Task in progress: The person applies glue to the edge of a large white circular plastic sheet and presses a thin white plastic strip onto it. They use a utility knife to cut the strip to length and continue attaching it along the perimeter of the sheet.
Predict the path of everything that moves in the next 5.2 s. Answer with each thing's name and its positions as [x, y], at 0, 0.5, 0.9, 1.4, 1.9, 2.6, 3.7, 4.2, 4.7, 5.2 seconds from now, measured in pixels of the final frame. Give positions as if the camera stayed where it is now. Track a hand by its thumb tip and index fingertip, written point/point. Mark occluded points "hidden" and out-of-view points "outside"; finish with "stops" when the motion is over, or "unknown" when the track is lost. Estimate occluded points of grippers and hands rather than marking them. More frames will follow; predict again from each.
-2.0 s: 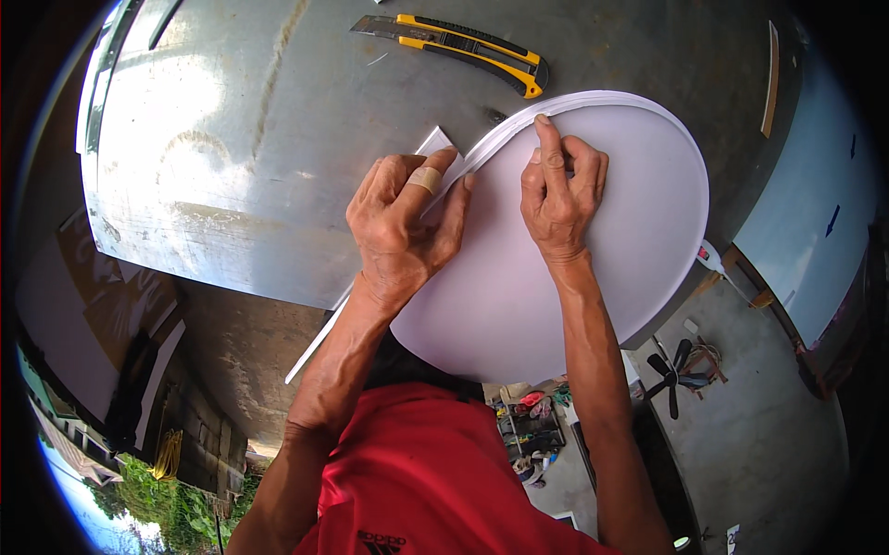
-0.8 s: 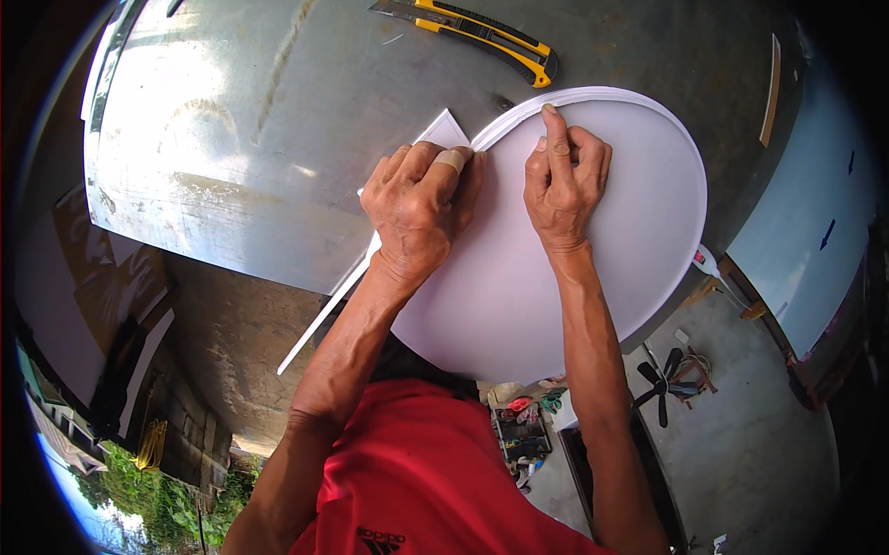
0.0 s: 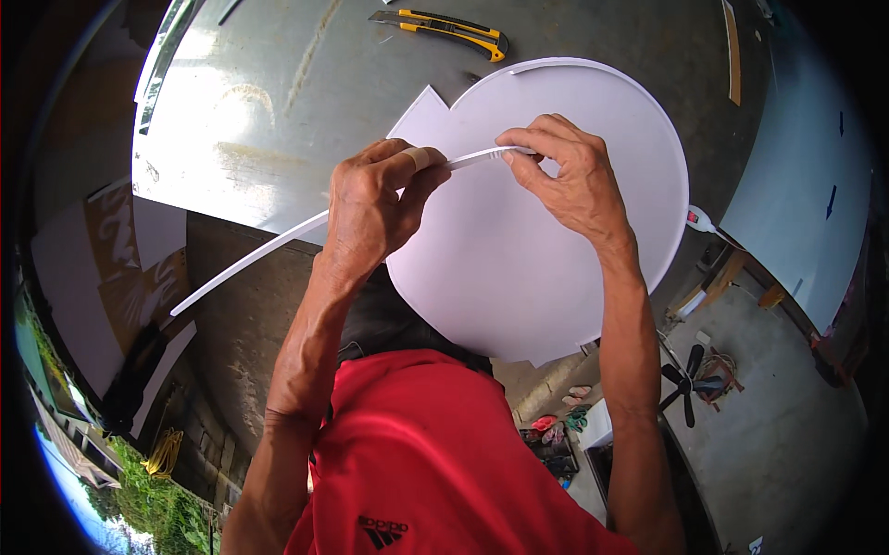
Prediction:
thin white plastic strip: [322, 218] [318, 281] [257, 318] [203, 335] [207, 352] [239, 371] [250, 371] [248, 368] [249, 364] [252, 356]
left hand: [438, 174]/[437, 159] [454, 248]/[452, 237] [413, 306]/[408, 308] [358, 337]/[346, 350] [370, 355]/[355, 372] [396, 373]/[384, 388] [407, 371]/[399, 381] [412, 377]/[404, 390] [411, 368]/[402, 376] [414, 364]/[403, 375]
right hand: [511, 157]/[506, 143] [520, 234]/[520, 225] [504, 294]/[493, 286] [468, 331]/[448, 334] [471, 342]/[453, 348] [477, 354]/[469, 369] [473, 358]/[468, 367] [476, 362]/[469, 379] [470, 354]/[459, 367] [470, 350]/[458, 363]

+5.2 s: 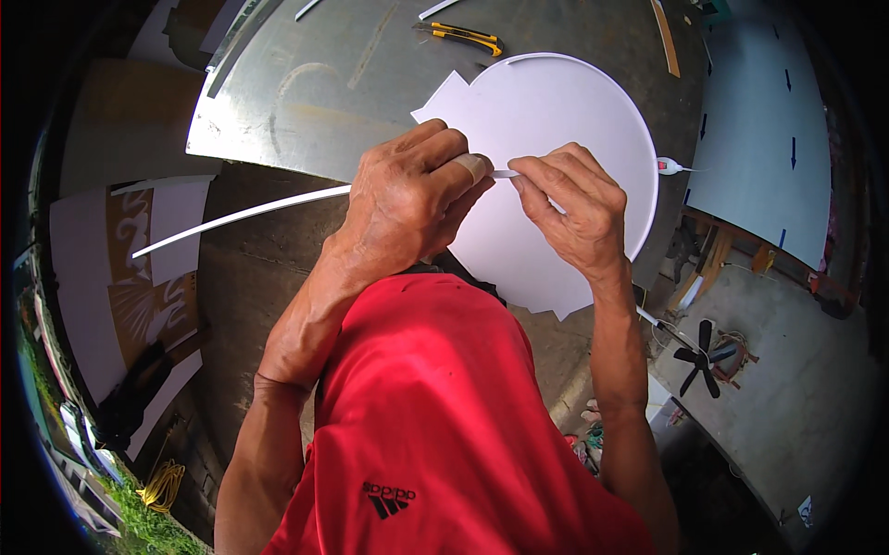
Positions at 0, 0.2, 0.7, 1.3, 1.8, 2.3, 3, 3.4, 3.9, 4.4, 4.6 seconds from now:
thin white plastic strip: [340, 190] [343, 196] [345, 196] [347, 201] [332, 192] [334, 195] [338, 203] [326, 204] [455, 122] [472, 90] [469, 93]
left hand: [484, 185]/[483, 171] [486, 180]/[484, 169] [488, 186]/[487, 173] [485, 184]/[483, 171] [475, 185]/[469, 172] [472, 188]/[467, 175] [476, 186]/[465, 179] [461, 177]/[450, 166] [451, 137]/[443, 134] [469, 112]/[467, 108] [468, 115]/[467, 108]
right hand: [522, 178]/[519, 164] [522, 175]/[521, 162] [520, 182]/[518, 166] [518, 177]/[515, 165] [527, 181]/[528, 169] [525, 187]/[523, 171] [520, 181]/[525, 170] [521, 183]/[527, 151] [527, 158]/[530, 137] [514, 108]/[514, 81] [509, 104]/[508, 76]

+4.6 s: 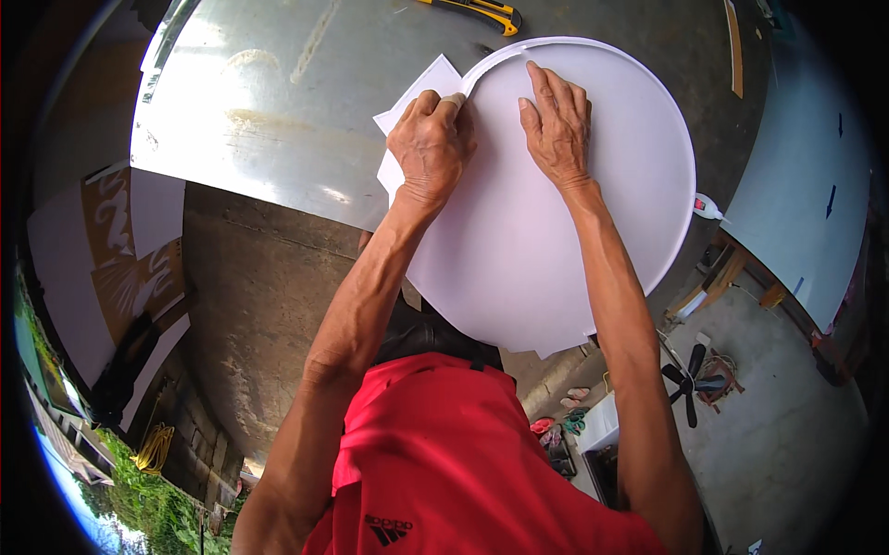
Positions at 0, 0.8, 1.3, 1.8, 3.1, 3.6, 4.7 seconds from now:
thin white plastic strip: [467, 83] [473, 86] [477, 85] [476, 86] [354, 163] [350, 170] [354, 194]
left hand: [462, 114]/[462, 104] [467, 111]/[468, 99] [468, 117]/[470, 95] [461, 116]/[470, 90] [449, 127]/[453, 112] [452, 137]/[455, 121] [456, 161]/[459, 145]
right hand: [523, 101]/[527, 64] [520, 96]/[524, 59] [524, 98]/[524, 61] [524, 96]/[524, 59] [489, 116]/[486, 104] [495, 123]/[491, 114] [493, 147]/[491, 136]

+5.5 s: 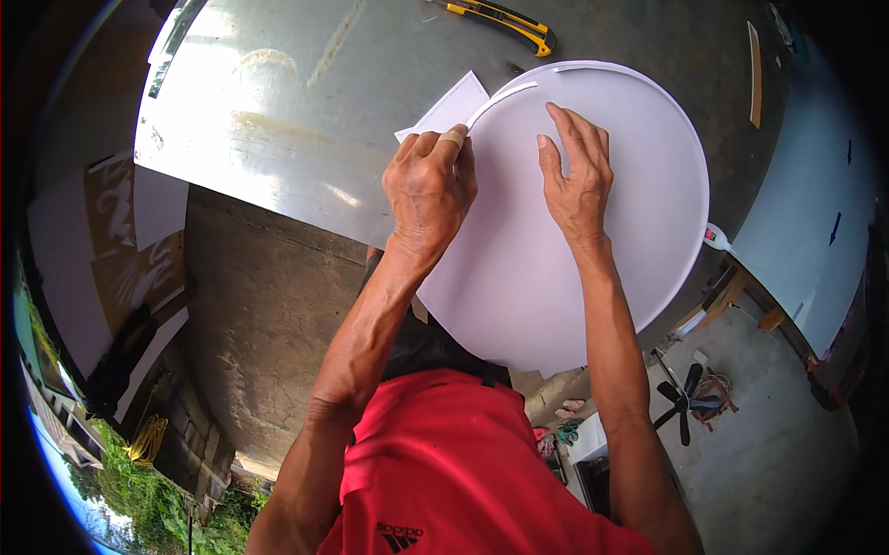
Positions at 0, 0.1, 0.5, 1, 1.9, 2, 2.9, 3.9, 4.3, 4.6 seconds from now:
thin white plastic strip: [472, 119] [480, 114] [489, 105] [432, 227] [504, 101] [504, 100] [509, 93] [443, 201] [448, 185] [456, 172]
left hand: [463, 140]/[463, 131] [468, 135]/[468, 125] [480, 132]/[484, 119] [489, 97]/[488, 86] [494, 118]/[495, 107] [494, 118]/[497, 107] [498, 113]/[502, 100] [520, 87]/[512, 79] [517, 86]/[509, 77] [515, 83]/[505, 73]
right hand: [544, 138]/[551, 105] [542, 134]/[548, 98] [533, 114]/[540, 77] [532, 113]/[540, 76] [543, 123]/[550, 82] [544, 123]/[551, 83] unknown

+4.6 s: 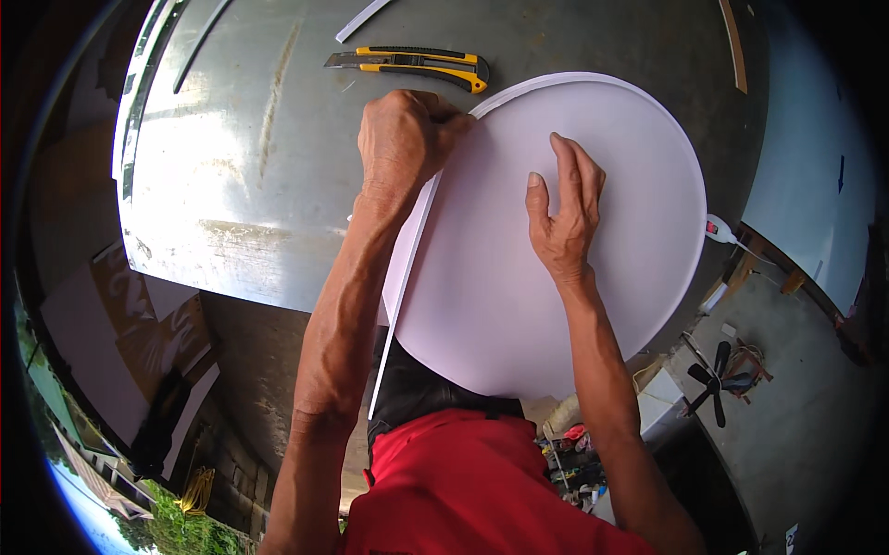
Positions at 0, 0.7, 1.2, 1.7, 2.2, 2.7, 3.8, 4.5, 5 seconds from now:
thin white plastic strip: [420, 236] [400, 221] [400, 234] stops
small white glue bottle: [718, 229] [709, 216] [700, 206] [607, 185] [600, 173] [597, 171] [604, 173] [610, 174] [610, 180]
left hand: [457, 123]/[445, 114] [438, 110]/[426, 110] [440, 115]/[427, 110] [440, 108]/[429, 110] [439, 110]/[429, 115] [440, 109]/[431, 119] [442, 109]/[429, 117] [443, 109]/[434, 108] [442, 107]/[434, 107]
right hand: [535, 179]/[554, 138] [698, 213]/[707, 211] [690, 208]/[699, 196] [599, 189]/[610, 167] [593, 176]/[602, 153] [593, 174]/[602, 152] [598, 175]/[609, 155] [604, 176]/[616, 157] [603, 184]/[616, 164]

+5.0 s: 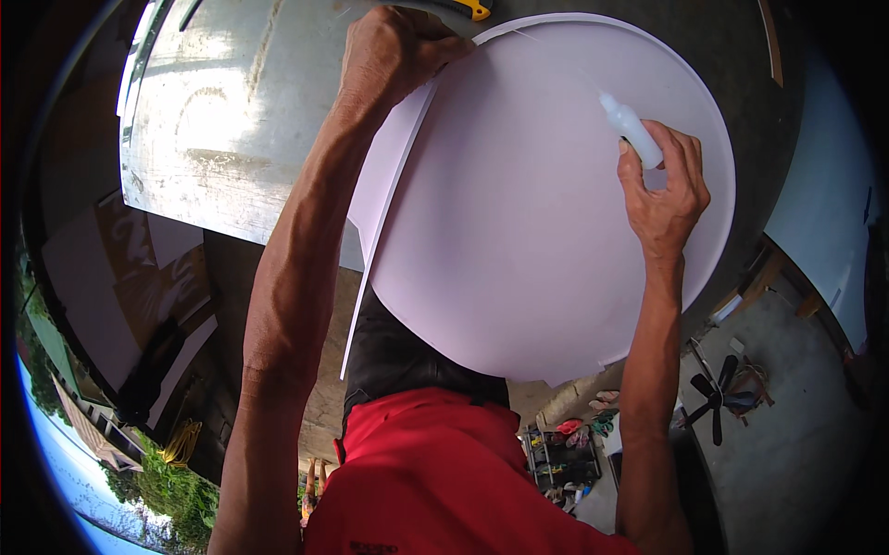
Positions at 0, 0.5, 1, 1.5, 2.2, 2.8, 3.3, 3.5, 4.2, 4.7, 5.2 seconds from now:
small white glue bottle: [635, 133] [629, 134] [629, 135] [629, 136] [628, 137] [627, 137] [629, 137] [633, 139] [705, 50] [704, 43] [697, 36]
left hand: [455, 40]/[447, 41] [452, 45]/[441, 48] [456, 44]/[445, 46] [456, 46]/[448, 44] [454, 45]/[447, 42] [451, 44]/[440, 50] [451, 44]/[443, 49] [458, 45]/[451, 43] [462, 51]/[453, 41] [463, 48]/[451, 39] [472, 49]/[457, 39]

